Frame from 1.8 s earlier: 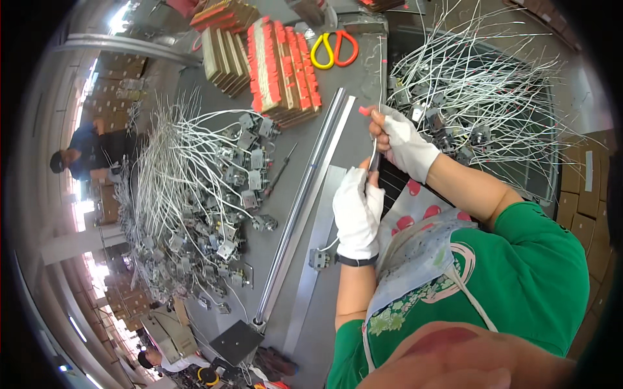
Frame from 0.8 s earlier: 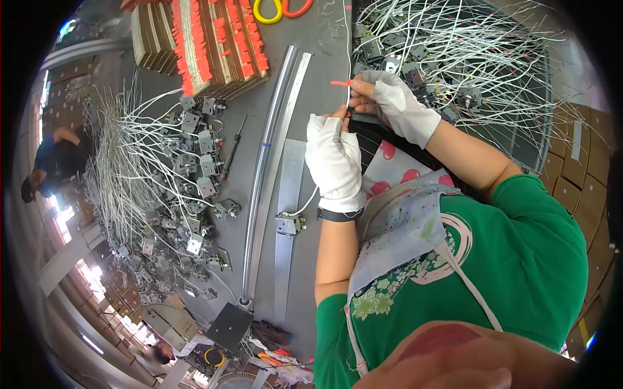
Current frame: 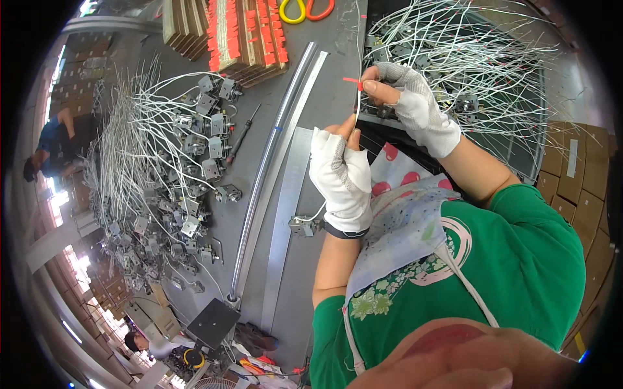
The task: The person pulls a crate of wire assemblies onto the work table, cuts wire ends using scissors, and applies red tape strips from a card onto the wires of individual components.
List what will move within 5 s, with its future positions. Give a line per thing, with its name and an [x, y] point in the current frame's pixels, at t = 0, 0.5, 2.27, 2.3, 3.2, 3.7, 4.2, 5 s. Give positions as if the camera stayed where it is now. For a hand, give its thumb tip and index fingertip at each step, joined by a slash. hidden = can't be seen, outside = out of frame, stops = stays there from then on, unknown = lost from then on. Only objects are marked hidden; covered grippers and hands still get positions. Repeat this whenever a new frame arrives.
metal component with white wire: [357, 107] [359, 120] hidden hidden hidden hidden hidden hidden
metal component with white wire: hidden hidden [246, 203] [250, 210] [350, 107] [355, 99] [363, 103] [383, 84]
red tape strip: [360, 86] [363, 98] hidden hidden hidden hidden hidden hidden
red tape strip: hidden hidden [237, 196] [227, 199] [333, 54] [359, 84] [365, 87] hidden
left hand: [354, 134]/[353, 118] [358, 146]/[353, 130] [350, 231]/[306, 207] [346, 235]/[306, 212] [348, 126]/[346, 108] [357, 122]/[353, 105] [362, 126]/[360, 108] [358, 133]/[355, 107]
right hand: [366, 86]/[360, 85] [374, 97]/[368, 85] [258, 214]/[254, 186] [247, 210]/[239, 188] [338, 46]/[331, 58] [362, 76]/[360, 84] [363, 80]/[353, 80] [406, 33]/[394, 26]

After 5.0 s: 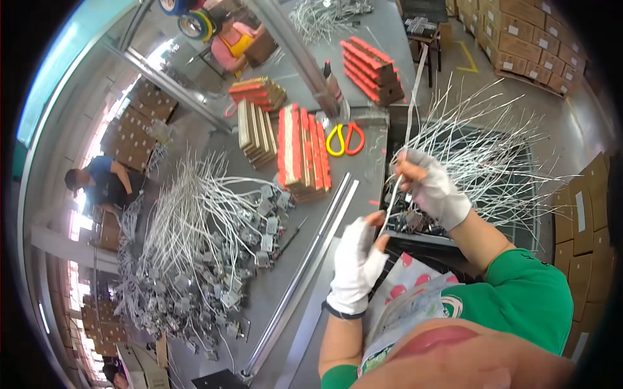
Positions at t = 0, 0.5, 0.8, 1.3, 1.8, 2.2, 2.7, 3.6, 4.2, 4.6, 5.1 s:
metal component with white wire: hidden [264, 238] [254, 267] [341, 250] [377, 227] [374, 212] [377, 215] [379, 213] [378, 212] [370, 214] [378, 206]
red tape strip: hidden hidden hidden hidden hidden hidden hidden [397, 180] [392, 179] [393, 166] [409, 149]
left hand: [377, 234]/[375, 216] [267, 246]/[249, 243] [276, 270]/[255, 264] [336, 317]/[324, 300] [371, 248]/[371, 235] [374, 227]/[372, 215] [378, 226]/[375, 217] [379, 227]/[376, 218] [377, 226]/[375, 214] [362, 235]/[362, 218] [373, 223]/[374, 213]
right hand: [406, 162]/[400, 157] [487, 118]/[494, 111] [377, 212]/[370, 201] [322, 215]/[314, 211] [364, 183]/[360, 191] [370, 158]/[370, 145] [310, 155]/[315, 163] [390, 187]/[392, 182] [379, 195]/[387, 182] [377, 194]/[387, 168] [390, 175]/[404, 149]

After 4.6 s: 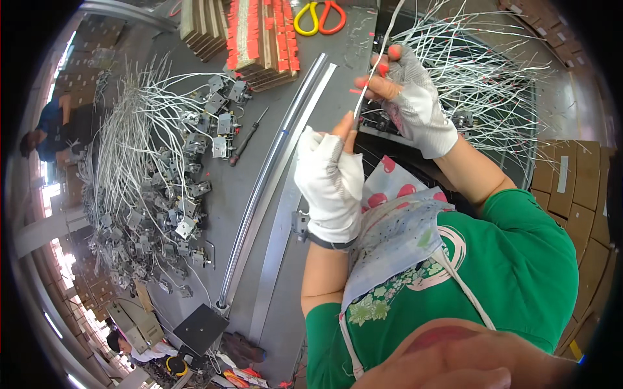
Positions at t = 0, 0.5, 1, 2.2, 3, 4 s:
metal component with white wire: [357, 109] [374, 98] hidden hidden hidden hidden
metal component with white wire: hidden hidden [179, 175] [343, 162] [354, 97] [364, 100]
red tape strip: [383, 69] hidden hidden [312, 92] [363, 63] [369, 95]
red tape strip: [394, 52] [428, 32] hidden [342, 124] [376, 54] [393, 67]
left hand: [345, 137]/[347, 113] [366, 121]/[369, 108] [206, 180]/[188, 179] [354, 184]/[333, 155] [355, 112]/[349, 99] [362, 115]/[361, 101]
right hand: [369, 83]/[383, 53] [398, 58]/[418, 31] [516, 41]/[514, 32] [329, 88]/[313, 92] [373, 56]/[368, 59] [375, 89]/[384, 71]

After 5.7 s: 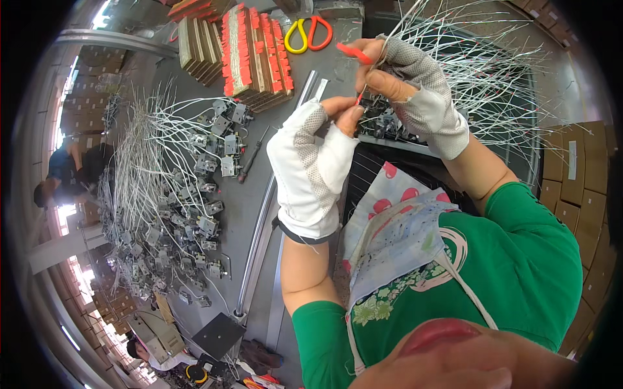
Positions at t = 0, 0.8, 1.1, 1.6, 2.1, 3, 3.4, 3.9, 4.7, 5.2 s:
metal component with white wire: [358, 101] [354, 119] [354, 124] [357, 133] [358, 129] [354, 101] [349, 82] hidden hidden hidden
metal component with white wire: hidden hidden hidden hidden hidden hidden hidden [199, 155] [269, 247] [297, 191]
red tape strip: [359, 98] [357, 112] [358, 115] hidden hidden [353, 108] hidden hidden hidden hidden
red tape strip: [362, 57] [362, 75] [362, 78] [373, 102] [377, 81] [334, 54] [345, 36] hidden hidden hidden
left hand: [360, 116]/[351, 104] [354, 110]/[351, 108] [352, 106]/[351, 111] [356, 107]/[363, 108] [357, 113]/[353, 115] [353, 121]/[346, 110] [350, 100]/[346, 94] [232, 154]/[210, 161] [293, 282]/[275, 249] [318, 235]/[306, 223]
right hand: [371, 78]/[354, 52] [371, 94]/[351, 68] [373, 95]/[350, 73] [374, 109]/[367, 103] [389, 97]/[377, 81] [354, 75]/[348, 53] [364, 50]/[352, 30] [498, 12]/[495, 8] [266, 229]/[264, 214] [284, 72]/[268, 72]

